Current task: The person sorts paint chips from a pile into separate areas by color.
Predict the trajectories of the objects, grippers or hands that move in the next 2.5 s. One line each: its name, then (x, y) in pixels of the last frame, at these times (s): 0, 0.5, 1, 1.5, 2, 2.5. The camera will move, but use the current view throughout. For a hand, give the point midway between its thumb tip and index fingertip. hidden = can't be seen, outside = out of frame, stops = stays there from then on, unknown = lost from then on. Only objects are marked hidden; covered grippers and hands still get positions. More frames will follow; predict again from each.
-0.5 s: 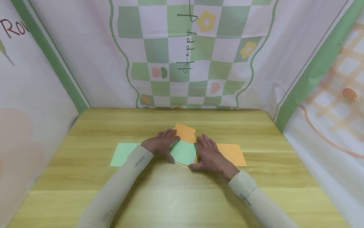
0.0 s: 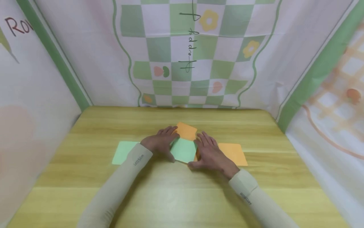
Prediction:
light green paint chip: (184, 151) (160, 146) (136, 148) (123, 151) (124, 152) (126, 154)
left hand: (184, 148) (162, 145) (139, 146) (126, 149) (127, 151) (146, 145)
right hand: (199, 152) (177, 149) (155, 151) (142, 152) (142, 152) (162, 145)

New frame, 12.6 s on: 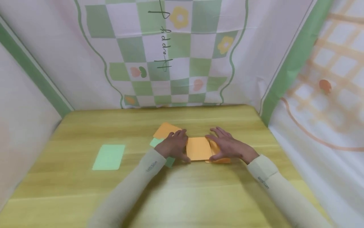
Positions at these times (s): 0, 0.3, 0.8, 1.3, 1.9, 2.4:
orange paint chip: (199, 148) (207, 150) (216, 152) stops
left hand: (196, 151) (204, 152) (213, 153) (215, 151) (209, 147) (182, 141)
right hand: (216, 148) (224, 150) (233, 152) (234, 151) (232, 149) (216, 143)

